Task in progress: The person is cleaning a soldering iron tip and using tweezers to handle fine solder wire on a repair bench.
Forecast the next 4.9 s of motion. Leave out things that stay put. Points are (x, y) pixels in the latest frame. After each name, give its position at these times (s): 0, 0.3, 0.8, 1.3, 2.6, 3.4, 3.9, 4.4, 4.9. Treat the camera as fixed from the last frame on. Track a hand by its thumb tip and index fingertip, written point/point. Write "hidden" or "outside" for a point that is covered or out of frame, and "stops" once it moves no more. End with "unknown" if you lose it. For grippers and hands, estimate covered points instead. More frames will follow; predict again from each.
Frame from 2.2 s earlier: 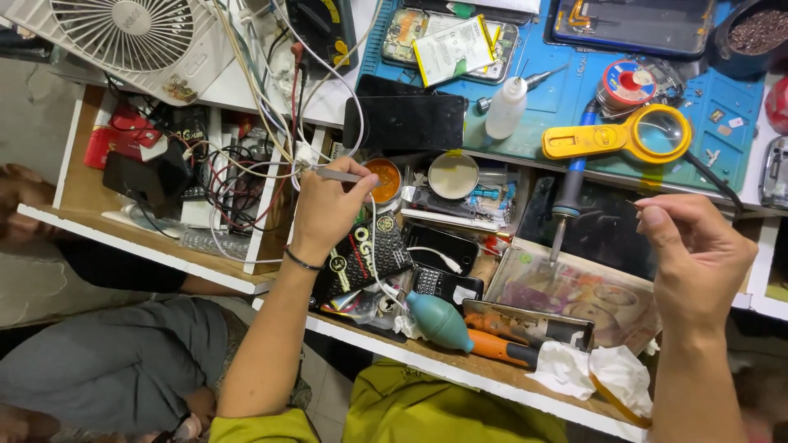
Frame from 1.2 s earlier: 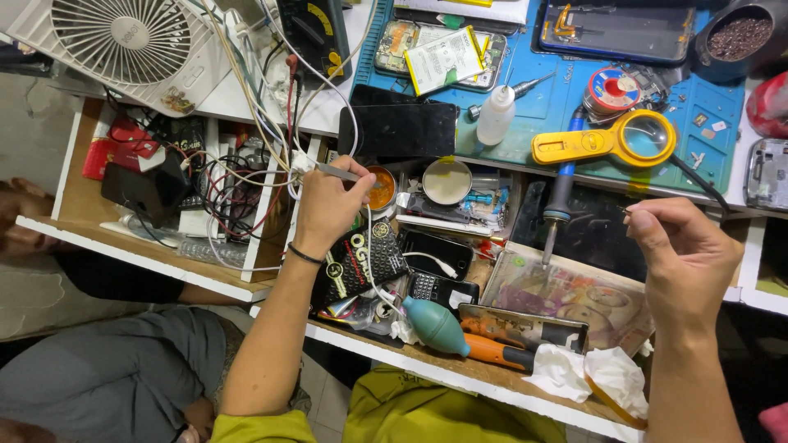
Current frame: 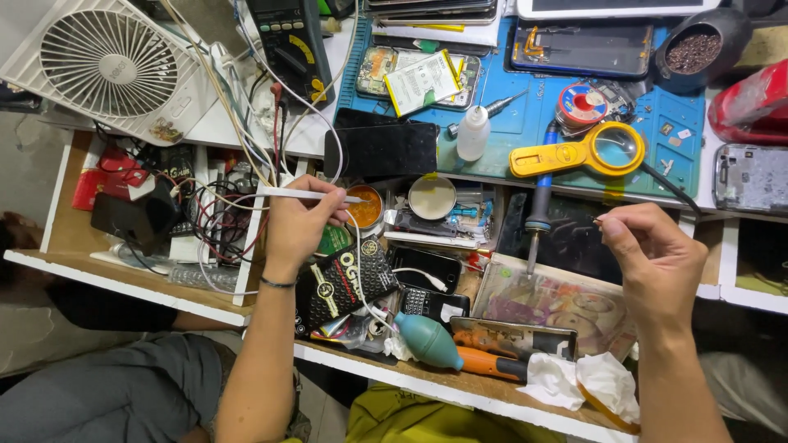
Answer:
curved metal tweezers: (308, 194) (383, 193) (487, 263) (496, 265) (499, 268) stops
tiny dark flex cable piece: (596, 221) (595, 222) (594, 227) (586, 234) stops
left hand: (343, 191)/(340, 197) (421, 186)/(410, 188) (534, 258)/(512, 258) (539, 258)/(522, 260) (537, 262)/(528, 259) stops
right hand: (605, 219)/(602, 223) (605, 218)/(602, 225) (607, 221)/(599, 237) (597, 227)/(588, 243) stops

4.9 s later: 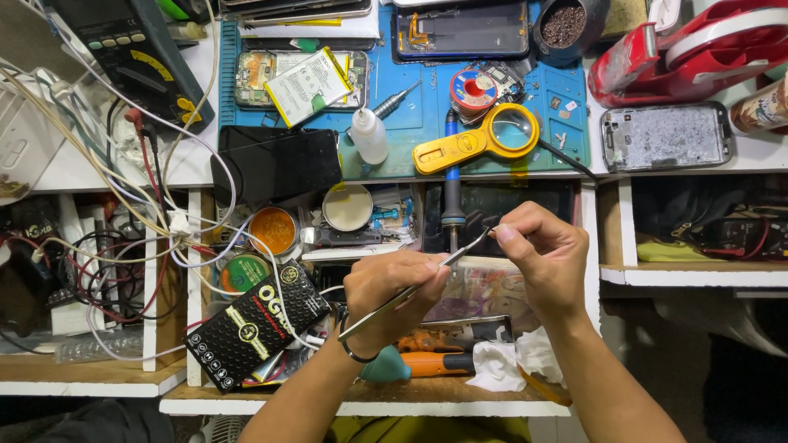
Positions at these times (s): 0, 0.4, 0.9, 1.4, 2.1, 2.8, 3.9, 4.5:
curved metal tweezers: (410, 290) (411, 290) (408, 290) (398, 286) (409, 286) (407, 286) (406, 287) (369, 257)
left hand: (447, 273)/(439, 273) (445, 273)/(439, 274) (444, 272)/(435, 273) (432, 270)/(421, 272) (444, 269)/(436, 270) (442, 267)/(433, 269) (441, 268)/(432, 269) (397, 241)/(391, 235)

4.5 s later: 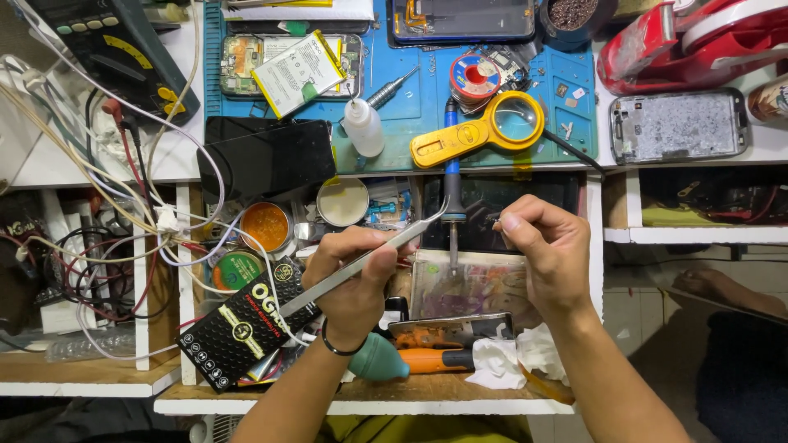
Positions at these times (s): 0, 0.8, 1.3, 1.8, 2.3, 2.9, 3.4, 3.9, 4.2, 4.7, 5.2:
curved metal tweezers: (363, 262) (356, 242) (340, 252) (347, 256) (339, 238) (333, 240) (322, 234) (342, 221) (334, 223) (326, 226) (316, 218)
tiny dark flex cable piece: (497, 224) (518, 201) (455, 258) (444, 247) (411, 242) (405, 249) (457, 245) (401, 250) (391, 250) (387, 250) (424, 256)
left hand: (392, 246)/(386, 237) (418, 341)/(382, 250) (402, 278)/(398, 269) (417, 287)/(403, 273) (394, 261)/(388, 255) (391, 270)/(387, 263) (380, 264)/(377, 249) (397, 260)/(392, 244) (389, 258)/(387, 243) (383, 258)/(382, 245) (345, 254)/(375, 233)
right hand: (506, 216)/(501, 235) (531, 201)/(524, 211) (461, 258)/(460, 261) (468, 229)/(448, 223) (433, 239)/(419, 223) (425, 253)/(415, 248) (464, 252)/(455, 256) (408, 259)/(408, 260) (392, 263)/(394, 257) (397, 263)/(396, 257) (431, 257)/(432, 249)

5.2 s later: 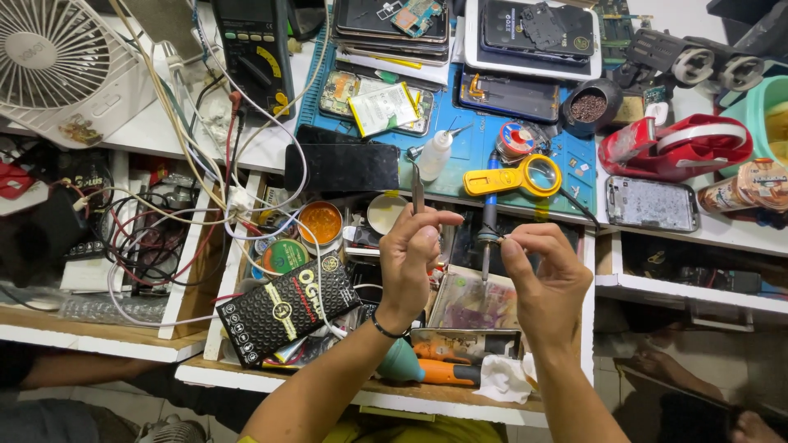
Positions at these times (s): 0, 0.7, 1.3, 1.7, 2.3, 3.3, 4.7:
curved metal tweezers: (417, 201) (470, 243) (463, 242) (454, 243) (457, 244) (463, 248) (467, 253)
tiny dark flex cable piece: (497, 240) (515, 278) (500, 274) stops
left hand: (437, 230)/(458, 220) (463, 249)/(442, 246) (458, 242)/(471, 234) (457, 245)/(467, 239) (463, 245)/(471, 239) (464, 247)/(470, 246) (470, 251)/(468, 252)
right hand: (504, 240)/(504, 236) (519, 272)/(518, 278) (507, 273)/(505, 280) stops

